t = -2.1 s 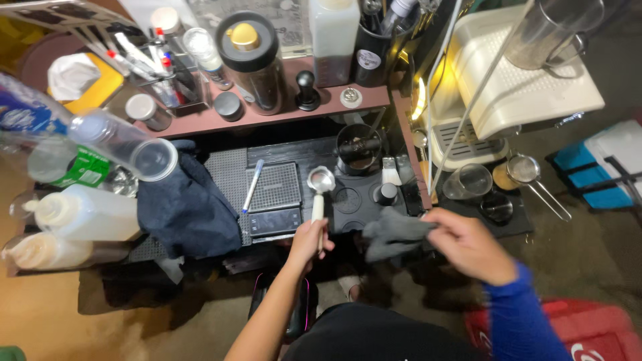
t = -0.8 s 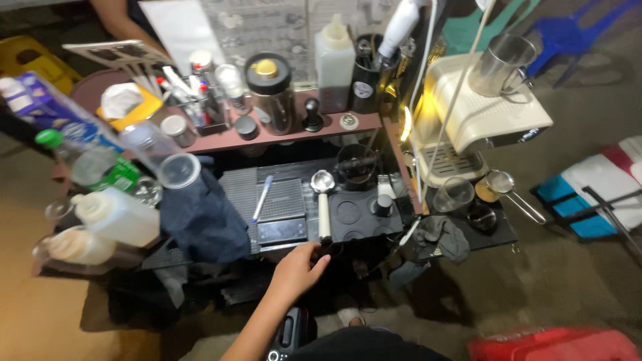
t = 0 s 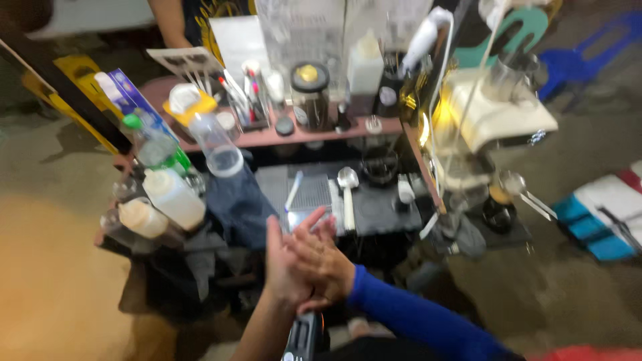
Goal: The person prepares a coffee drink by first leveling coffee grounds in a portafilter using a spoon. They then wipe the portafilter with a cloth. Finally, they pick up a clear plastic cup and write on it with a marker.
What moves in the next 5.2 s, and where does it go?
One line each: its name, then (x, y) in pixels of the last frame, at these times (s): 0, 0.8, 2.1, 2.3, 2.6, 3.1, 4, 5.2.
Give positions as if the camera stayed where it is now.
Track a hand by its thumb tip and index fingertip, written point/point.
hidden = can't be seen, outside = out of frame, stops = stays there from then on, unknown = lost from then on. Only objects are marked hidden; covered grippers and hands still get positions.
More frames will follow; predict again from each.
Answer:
black jar lid with gold knob: (309, 77) (309, 77) (327, 85) (314, 165) (291, 173) (279, 166) (269, 161) (269, 161)
small steel dosing cup: (404, 198) (404, 198) (404, 198) (404, 198) (404, 198) (404, 198) (353, 191) (306, 178)
left hand: (265, 225)/(324, 218) (309, 122)/(276, 97) (313, 131)/(284, 106) (318, 181)/(306, 161) (306, 182)/(275, 167) (297, 172)/(286, 160) (292, 196)/(285, 198) (306, 120)/(292, 116)
right hand: (296, 302)/(285, 255) (321, 71)/(325, 36) (325, 113)/(319, 60) (312, 187)/(311, 146) (322, 216)/(317, 168) (365, 241)/(361, 229) (362, 190)/(357, 190) (336, 72)/(323, 75)

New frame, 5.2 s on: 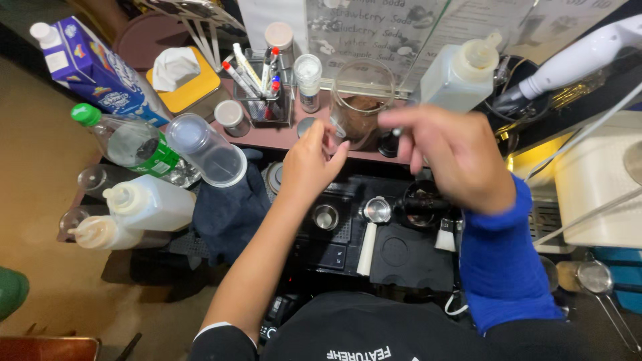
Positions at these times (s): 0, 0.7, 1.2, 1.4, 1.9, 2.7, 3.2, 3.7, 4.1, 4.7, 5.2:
black jar lid with gold knob: (274, 179) (274, 179) (298, 174) (297, 176) (310, 190) (361, 78) (354, 70) (370, 78) stops
short stack of clear plastic cups: (207, 150) (207, 150) (207, 150) (207, 150) (207, 150) (207, 150) (208, 148) (270, 171) (287, 196) (281, 182) (212, 154)
left hand: (348, 147)/(330, 132) (312, 210)/(308, 209) (308, 192)/(291, 165) (308, 191)/(290, 161) (324, 196)/(307, 168) (356, 106)/(336, 67) (240, 163)/(172, 157) (262, 210)/(205, 160) (215, 225)/(221, 162) (205, 206)/(200, 160) (159, 256)/(153, 231)
right hand: (420, 131)/(395, 123) (382, 280)/(386, 258) (381, 291)/(384, 265) (378, 290)/(381, 266) (338, 254)/(341, 194) (346, 87)/(338, 52) (335, 95)/(328, 53) (294, 191)/(297, 134) (322, 223)/(328, 164) (312, 199)/(323, 148) (205, 175)/(168, 119)

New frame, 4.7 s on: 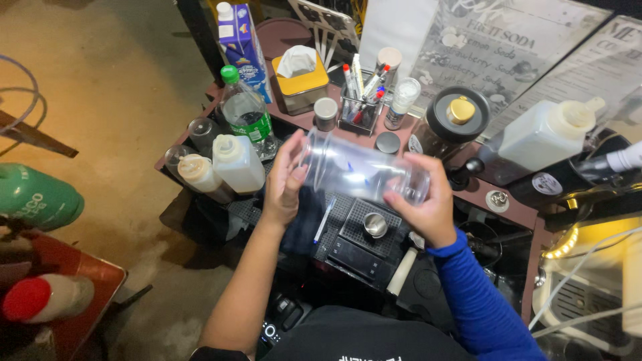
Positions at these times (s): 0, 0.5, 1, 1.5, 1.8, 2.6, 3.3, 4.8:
white marker with blue cap: (324, 221) (324, 221) (324, 221) (324, 221) (324, 221) (317, 238) hidden outside
short stack of clear plastic cups: (363, 170) (305, 134) (304, 134) (304, 134) (304, 134) (304, 134) (304, 134) hidden
left hand: (298, 168)/(298, 134) (233, 202)/(232, 181) (251, 191)/(280, 169) (255, 287)/(321, 284) (282, 310)/(317, 322) (270, 255)/(277, 245) (442, 262)/(445, 251) outside
right hand: (381, 195)/(407, 154) (290, 150)/(281, 97) (249, 279)/(229, 216) (280, 326)/(282, 269) (332, 332)/(333, 308) (318, 208)/(329, 190) (429, 273)/(433, 268) outside

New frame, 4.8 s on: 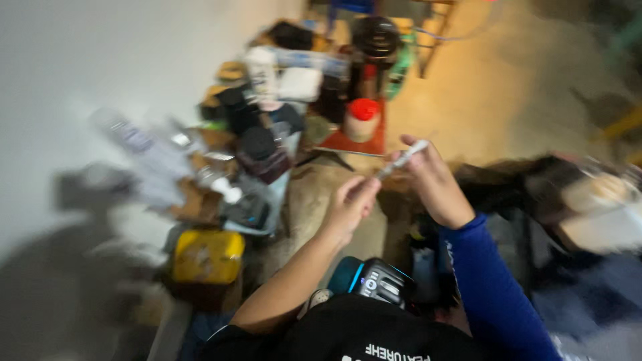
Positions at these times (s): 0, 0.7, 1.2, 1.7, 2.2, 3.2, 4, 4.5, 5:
white marker with blue cap: (401, 160) (367, 188) (414, 222) (412, 220) (440, 165) (509, 205) outside outside outside
tall stack of clear plastic cups: hidden (205, 94) (204, 133) (174, 91) (337, 107) (189, 121) hidden hidden hidden
clear plastic cup with round sticker: hidden hidden hidden hidden (376, 118) (433, 161) (529, 283) outside outside
left hand: (376, 184)/(378, 189) (301, 177)/(295, 155) (200, 111)/(169, 99) (174, 65)/(141, 45) (308, 113)/(306, 94) (183, 114)/(159, 96) (538, 266)/(545, 279) outside outside
right hand: (417, 153)/(409, 143) (355, 197)/(352, 188) (401, 222)/(398, 215) (390, 210)/(386, 201) (403, 146)/(422, 135) (479, 174)/(493, 181) outside outside outside

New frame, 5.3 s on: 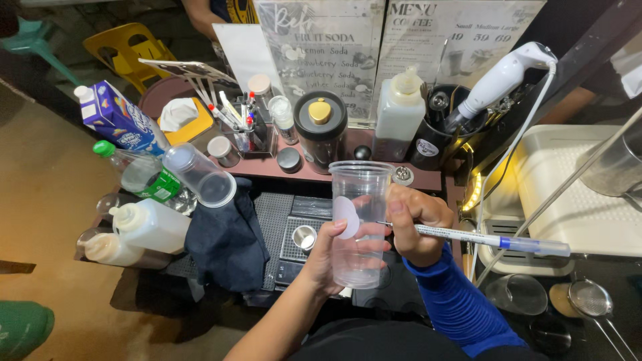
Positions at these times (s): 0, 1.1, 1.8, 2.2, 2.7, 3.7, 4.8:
white marker with blue cap: (476, 238) (504, 234) (510, 258) (509, 262) (517, 264) (494, 252) (433, 255)
clear plastic cup with round sticker: (359, 225) (379, 220) (383, 228) (377, 234) (355, 235) (404, 204) (338, 245)
clear plastic cup with round sticker: hidden hidden hidden hidden hidden (191, 249) (198, 171)
left hand: (342, 219)/(367, 200) (364, 215)/(384, 197) (370, 224)/(388, 204) (364, 232)/(383, 207) (348, 238)/(354, 205) (201, 274)/(154, 249) (313, 256)/(299, 202)
right hand: (397, 200)/(405, 223) (420, 197)/(429, 220) (415, 211)/(433, 234) (412, 213)/(428, 238) (451, 227)/(443, 223) (466, 206)/(459, 205) (386, 213)/(377, 208)

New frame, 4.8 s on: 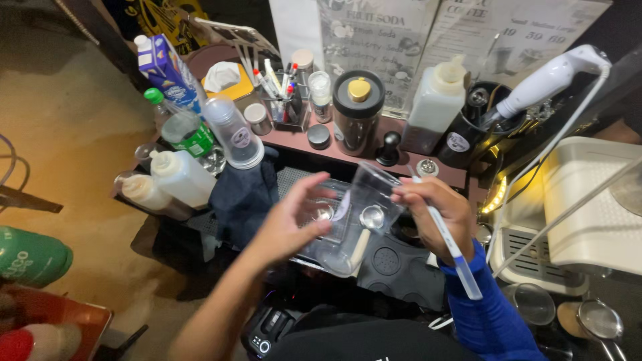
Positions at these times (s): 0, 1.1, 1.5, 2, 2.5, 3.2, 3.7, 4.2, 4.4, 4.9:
white marker with blue cap: (448, 241) (490, 270) (451, 243) (458, 226) (464, 222) (462, 225) (455, 231) (423, 224) (408, 236) (442, 244)
short stack of clear plastic cups: (235, 134) (235, 134) (235, 134) (237, 135) (272, 139) (225, 124) (229, 134) stops
clear plastic cup with round sticker: (356, 219) (375, 212) (374, 216) (373, 216) (380, 221) (379, 223) (372, 224) (330, 221) (324, 221) (335, 233)
clear plastic cup with round sticker: (232, 128) (232, 128) (232, 128) (234, 131) (276, 139) (221, 120) (226, 130) stops
left hand: (331, 225)/(324, 174) (362, 205)/(370, 181) (381, 250)/(369, 189) (262, 158)/(223, 142) (254, 158)/(249, 133) (253, 152)/(214, 132) (258, 155)/(206, 143) (320, 212)/(333, 190) (305, 209)/(332, 189) (317, 218)/(349, 195)
right hand: (408, 194)/(399, 189) (446, 242)/(437, 220) (434, 191)/(424, 175) (441, 189)/(428, 175) (451, 189)/(435, 179) (448, 194)/(433, 183) (430, 191)/(417, 179) (402, 188)/(383, 169) (364, 217)/(353, 206) (364, 215)/(376, 234)

